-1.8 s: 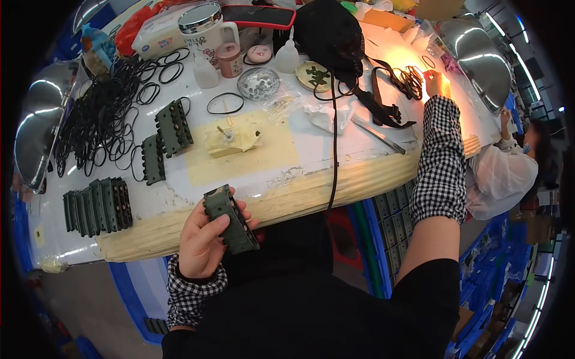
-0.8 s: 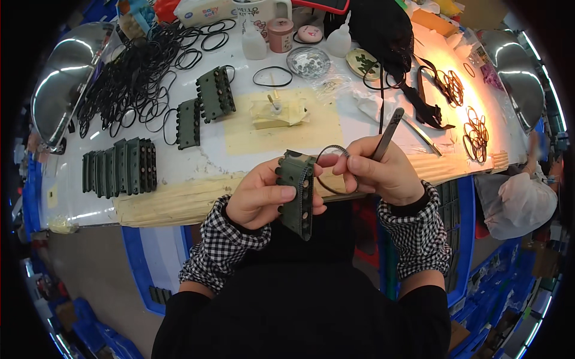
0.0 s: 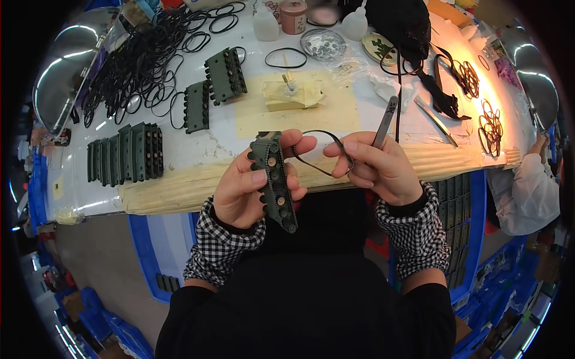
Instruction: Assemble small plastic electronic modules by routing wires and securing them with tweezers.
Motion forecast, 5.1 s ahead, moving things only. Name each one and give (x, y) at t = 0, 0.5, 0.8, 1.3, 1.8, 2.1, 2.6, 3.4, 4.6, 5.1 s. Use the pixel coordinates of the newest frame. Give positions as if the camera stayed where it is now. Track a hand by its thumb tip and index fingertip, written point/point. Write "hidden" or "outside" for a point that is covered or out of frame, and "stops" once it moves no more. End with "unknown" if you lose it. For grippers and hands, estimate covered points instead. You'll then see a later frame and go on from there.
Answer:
green plastic toy tank chassis: (274, 181) (278, 191) (288, 204) (291, 206) (274, 183) (286, 181) (293, 190) (293, 183) (295, 150) (295, 149)
black rubber track loop: (322, 153) (324, 160) (334, 173) (334, 175) (317, 145) (339, 143) (326, 153) (323, 148) (308, 135) (316, 127)
metal tweezers: (384, 126) (379, 127) (381, 126) (383, 127) (381, 140) (398, 152) (373, 181) (372, 173) (366, 141) (354, 133)
left hand: (256, 174)/(294, 131) (268, 188)/(301, 141) (277, 215)/(316, 172) (282, 217)/(317, 177) (265, 184)/(291, 136) (284, 183)/(303, 147) (289, 189)/(315, 149) (290, 182)/(309, 143) (312, 173)/(281, 124) (312, 172)/(279, 122)
right hand: (351, 143)/(331, 151) (347, 146)/(324, 154) (346, 144)/(326, 152) (351, 138)/(326, 152) (350, 155)/(330, 155) (351, 150)/(345, 147) (331, 173)/(328, 173) (332, 166)/(329, 167) (318, 147)/(319, 144) (316, 146)/(318, 146)

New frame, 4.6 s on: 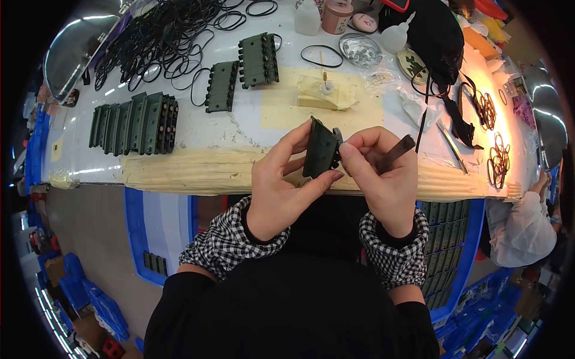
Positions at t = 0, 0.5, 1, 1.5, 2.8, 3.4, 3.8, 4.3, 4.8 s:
green plastic toy tank chassis: (321, 150) (321, 148) (326, 152) (324, 177) (326, 186) (328, 183) (333, 171) (332, 171) (331, 185)
black rubber track loop: (338, 137) (347, 131) (346, 142) (339, 176) (340, 182) (341, 189) stops
metal tweezers: (394, 154) (383, 144) (394, 161) hidden (374, 209) (376, 207) (379, 204) (373, 213) (371, 217)
left hand: (333, 175)/(311, 121) (334, 174)/(309, 118) (332, 177)/(319, 124) (324, 160)/(342, 152) (332, 165)/(346, 155) (335, 180)/(340, 158) (339, 180)/(346, 143) (337, 181)/(348, 147) (335, 173)/(346, 147)
right hand: (346, 151)/(347, 149) (344, 149)/(345, 150) (355, 147)/(360, 139) (349, 147)/(347, 134) (351, 160)/(353, 152) (350, 163)/(354, 156) (353, 161)/(358, 153) (352, 162)/(356, 156) (353, 164)/(358, 160)

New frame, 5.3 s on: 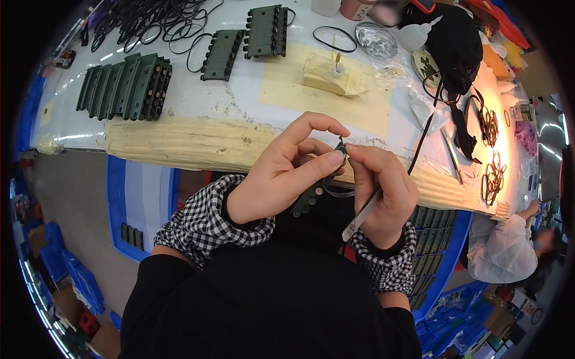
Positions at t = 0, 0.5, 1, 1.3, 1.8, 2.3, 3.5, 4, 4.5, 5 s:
green plastic toy tank chassis: (319, 182) (323, 178) (326, 179) (324, 182) (318, 156) (315, 141) stops
black rubber track loop: (338, 180) (337, 184) (339, 177) (338, 178) (335, 151) (322, 140) (317, 143) stops
metal tweezers: (363, 213) (366, 218) (375, 210) (367, 213) (353, 219) (339, 227) (310, 234) (364, 185) (358, 176) (367, 183)
left hand: (335, 159)/(343, 135) (335, 165)/(342, 141) (339, 160)/(347, 134) (339, 158)/(347, 142) (323, 124)/(327, 114) (314, 109)/(318, 97) (316, 106)/(319, 94) (314, 107)/(317, 95) stops
right hand: (353, 157)/(357, 150) (352, 160)/(355, 151) (350, 160)/(355, 148) (349, 161)/(354, 151) (341, 171)/(340, 158) (326, 178)/(332, 164) (314, 188)/(314, 179) (318, 168)/(323, 170) (322, 172)/(324, 181) (325, 172)/(322, 170)

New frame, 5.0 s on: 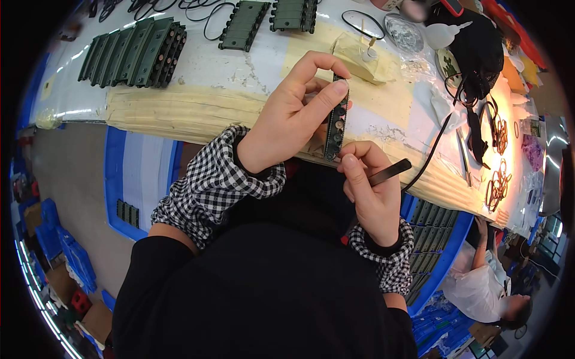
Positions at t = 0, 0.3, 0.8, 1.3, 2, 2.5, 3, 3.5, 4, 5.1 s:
green plastic toy tank chassis: (336, 121) (336, 120) (339, 137) (341, 171) (346, 145) (343, 148) (342, 134) (325, 128) stops
black rubber track loop: (337, 124) (337, 124) (340, 140) (343, 173) (346, 149) (341, 150) (340, 138) (324, 132) stops
metal tweezers: (386, 173) (389, 173) (414, 184) (424, 164) (407, 174) (405, 175) (419, 193) (383, 179) (373, 180) (383, 184)
left hand: (341, 89)/(345, 77) (342, 91)/(344, 67) (344, 109)/(340, 80) (353, 158)/(347, 158) (345, 152)/(350, 131) (334, 153)/(343, 135) (330, 144)/(333, 126) (320, 138)/(317, 122) stops
right hand: (345, 158)/(341, 155) (342, 157)/(341, 154) (375, 148)/(368, 134) (376, 156)/(367, 145) (364, 147)/(361, 137) (360, 148)/(358, 137) (402, 151)/(374, 133) (355, 165)/(372, 148) (344, 159)/(355, 150) (357, 161)/(361, 154)

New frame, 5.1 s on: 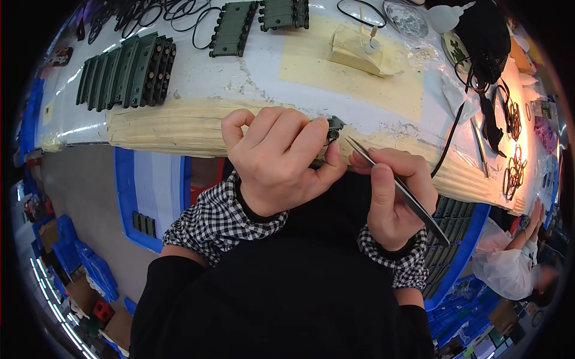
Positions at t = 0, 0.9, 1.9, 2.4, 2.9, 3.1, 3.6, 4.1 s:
green plastic toy tank chassis: (331, 131) (330, 127) (336, 75) (337, 76) (338, 76) (338, 76) (338, 78) (315, 78)
black rubber track loop: (330, 136) (329, 132) (334, 80) (335, 80) (336, 81) (336, 81) (336, 84) (311, 89)
metal tweezers: (398, 188) (407, 185) (435, 85) (426, 89) (426, 88) (424, 87) (448, 86) (471, 105)
thin glue applicator stick: (374, 33) (374, 33) (379, 55) (366, 61) (367, 56) (369, 56) (393, 43) (410, 48)
left hand: (330, 143)/(320, 125) (324, 139)/(319, 119) (325, 88)/(322, 67) (325, 88)/(324, 67) unknown
right hand: (368, 165)/(372, 157) (371, 162)/(376, 151) (399, 47)/(395, 45) (387, 53)/(383, 53) (387, 52)/(383, 51) (385, 54)/(383, 53) (413, 44)/(413, 46) (432, 56)/(436, 53)

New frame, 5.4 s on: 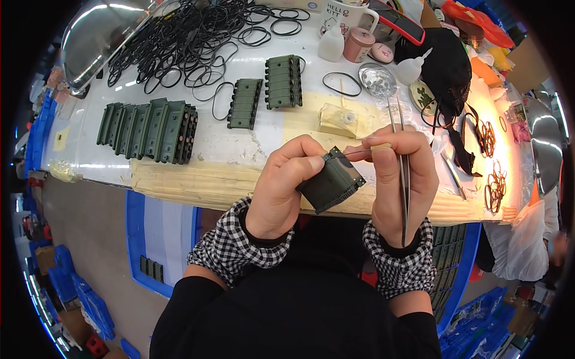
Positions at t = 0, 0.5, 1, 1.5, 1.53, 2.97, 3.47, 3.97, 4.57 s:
green plastic toy tank chassis: (330, 180) (323, 158) (324, 179) stops
black rubber track loop: (340, 197) (321, 163) (324, 183) stops
metal tweezers: (403, 171) (373, 145) (383, 198) (378, 193) (379, 193) (380, 186) stops
thin glue applicator stick: (358, 151) (353, 113) (348, 109) stops
left hand: (317, 159)/(324, 163) (317, 171)/(313, 156) (317, 189)/(316, 175) (316, 187)/(314, 179) (316, 187)/(314, 179) (318, 188)/(314, 183) (318, 189)/(315, 181) (319, 188)/(314, 182) (318, 191)/(316, 176)
right hand: (381, 145)/(376, 141) (360, 114)/(365, 107) (353, 195)/(357, 181) (346, 192)/(349, 181) stops

